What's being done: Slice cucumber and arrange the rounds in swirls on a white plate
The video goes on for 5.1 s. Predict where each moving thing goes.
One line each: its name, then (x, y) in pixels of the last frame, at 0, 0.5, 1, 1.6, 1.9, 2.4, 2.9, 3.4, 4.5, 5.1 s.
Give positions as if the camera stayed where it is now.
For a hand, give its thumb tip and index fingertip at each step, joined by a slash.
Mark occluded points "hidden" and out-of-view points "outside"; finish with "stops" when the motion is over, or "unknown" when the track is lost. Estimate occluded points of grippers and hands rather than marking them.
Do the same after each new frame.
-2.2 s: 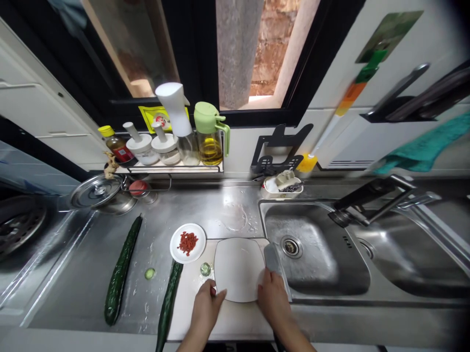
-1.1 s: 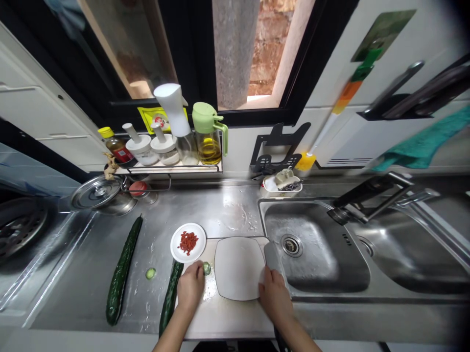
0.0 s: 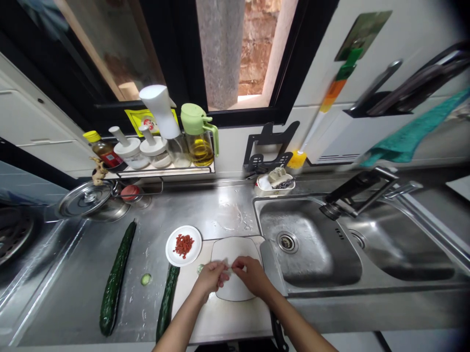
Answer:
thin cucumber slice: (229, 269) (235, 263) (235, 250) (234, 247) stops
thin cucumber slice: hidden hidden hidden hidden hidden hidden hidden hidden (227, 261) (233, 253)
left hand: (227, 259)/(227, 268) (234, 261)/(233, 259) (231, 246)/(234, 247) (230, 242)/(231, 241) (229, 249)/(233, 244) (227, 257)/(235, 245) (228, 257)/(235, 244) (198, 271)/(196, 263) (227, 260)/(224, 263) (232, 252)/(229, 249)
right hand: (236, 268)/(233, 272) (240, 265)/(238, 267) (241, 251)/(239, 254) (239, 248)/(237, 249) (243, 251)/(238, 250) (243, 260)/(235, 250) (243, 260)/(235, 250) (243, 268)/(237, 261) (230, 259)/(227, 261) (238, 254)/(235, 255)

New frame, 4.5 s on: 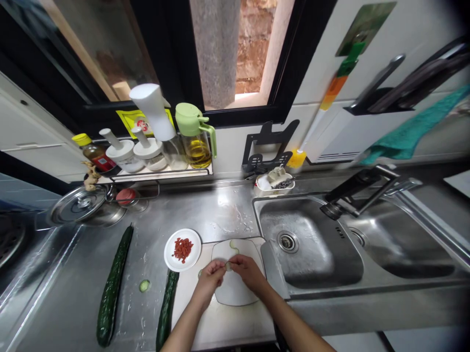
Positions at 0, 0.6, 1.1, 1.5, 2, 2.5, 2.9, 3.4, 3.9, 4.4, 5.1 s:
thin cucumber slice: (228, 265) (233, 256) (234, 250) stops
left hand: (227, 265)/(224, 267) (232, 256)/(229, 252) (230, 251)/(231, 253) (229, 250)/(231, 250) (229, 249)/(232, 250) (230, 250)/(231, 251) (221, 256)/(224, 256) (199, 278)/(199, 272) (196, 273)/(198, 274) stops
right hand: (231, 263)/(228, 265) (238, 257)/(236, 259) (241, 245)/(238, 248) (240, 243)/(238, 247) (239, 242)/(238, 246) (239, 243)/(238, 246) (243, 246)/(240, 249) (246, 269)/(242, 272) (245, 271)/(241, 276) stops

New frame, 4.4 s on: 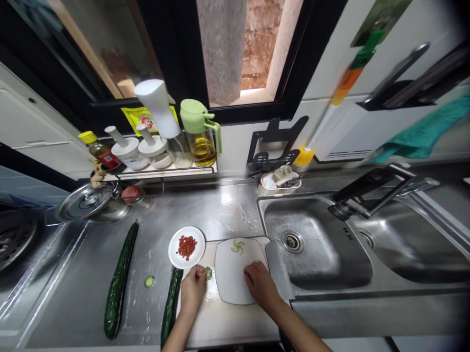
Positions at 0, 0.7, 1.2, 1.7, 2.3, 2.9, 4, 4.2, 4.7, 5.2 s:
thin cucumber slice: hidden hidden hidden (211, 267) (198, 271) (238, 275) (258, 260) (258, 260) (257, 265) (258, 266)
left hand: (203, 271)/(204, 273) (203, 272)/(204, 275) (200, 273)/(202, 274) (208, 269)/(207, 270) (196, 274)/(196, 271) (235, 268)/(234, 269) (251, 266)/(254, 268) (251, 266)/(254, 267) (252, 267)/(256, 270) (252, 268)/(256, 271)
right hand: (248, 272)/(245, 276) (249, 273)/(246, 278) (246, 274)/(243, 280) (240, 271)/(237, 274) (237, 274)/(232, 277) (242, 271)/(240, 274) (262, 258)/(260, 261) (263, 258)/(260, 262) (268, 277)/(258, 262) (269, 279)/(260, 263)

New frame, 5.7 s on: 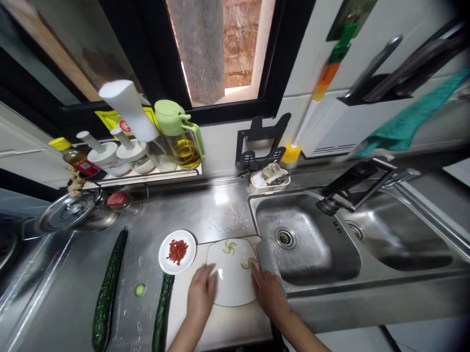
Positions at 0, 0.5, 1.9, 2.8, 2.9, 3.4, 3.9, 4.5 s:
thin cucumber slice: hidden hidden hidden hidden (195, 276) (220, 285) (236, 283) (248, 273)
left hand: (213, 275)/(215, 266) (194, 279)/(194, 274) (191, 280)/(194, 278) (192, 280)/(194, 277) (191, 281)/(192, 280) (217, 285)/(218, 286) (234, 271)/(237, 283) (244, 272)/(243, 264)
right hand: (255, 276)/(251, 263) (252, 278)/(247, 270) (251, 283)/(247, 280) (251, 286)/(247, 286) (251, 285)/(247, 286) (232, 286)/(225, 276) (240, 284)/(236, 288) (255, 279)/(253, 280)

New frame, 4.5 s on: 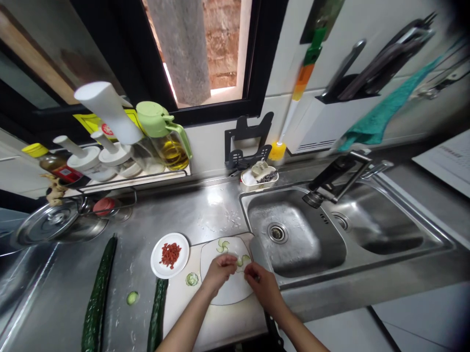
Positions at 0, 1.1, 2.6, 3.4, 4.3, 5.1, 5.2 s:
thin cucumber slice: hidden hidden hidden (190, 277) (221, 287) stops
left hand: (237, 268)/(237, 261) (238, 256)/(244, 254) (187, 284)/(185, 277) (189, 280)/(189, 280) (221, 294)/(219, 285) (220, 277)/(222, 288) (224, 283)/(225, 288)
right hand: (248, 275)/(246, 275) (249, 266)/(245, 269) (246, 284)/(240, 284) (238, 289)/(233, 290) (230, 291)/(219, 281) (227, 289)/(225, 293) (227, 291)/(226, 295)

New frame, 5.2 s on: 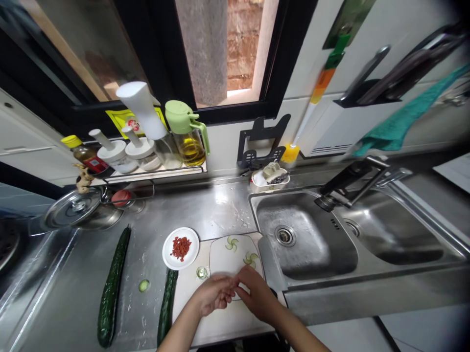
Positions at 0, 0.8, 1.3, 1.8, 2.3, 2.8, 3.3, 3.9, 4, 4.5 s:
thin cucumber slice: hidden hidden hidden hidden hidden hidden (199, 271) (218, 276) (223, 278) (229, 279)
left hand: (235, 279)/(235, 284) (232, 272)/(234, 269) (231, 275)/(236, 272) (230, 287)/(238, 279) (230, 293)/(238, 281) (200, 277)/(202, 267) (198, 273)/(196, 271) (216, 276)/(212, 277) (221, 277)/(218, 278) (223, 269)/(229, 280)
right hand: (238, 286)/(236, 290) (244, 287)/(242, 286) (245, 285)/(239, 288) (251, 302)/(237, 290) (253, 307)/(238, 297) (252, 301)/(240, 292) (252, 300)/(240, 293) (235, 278)/(229, 272) (232, 275)/(227, 270) (232, 278)/(231, 279)

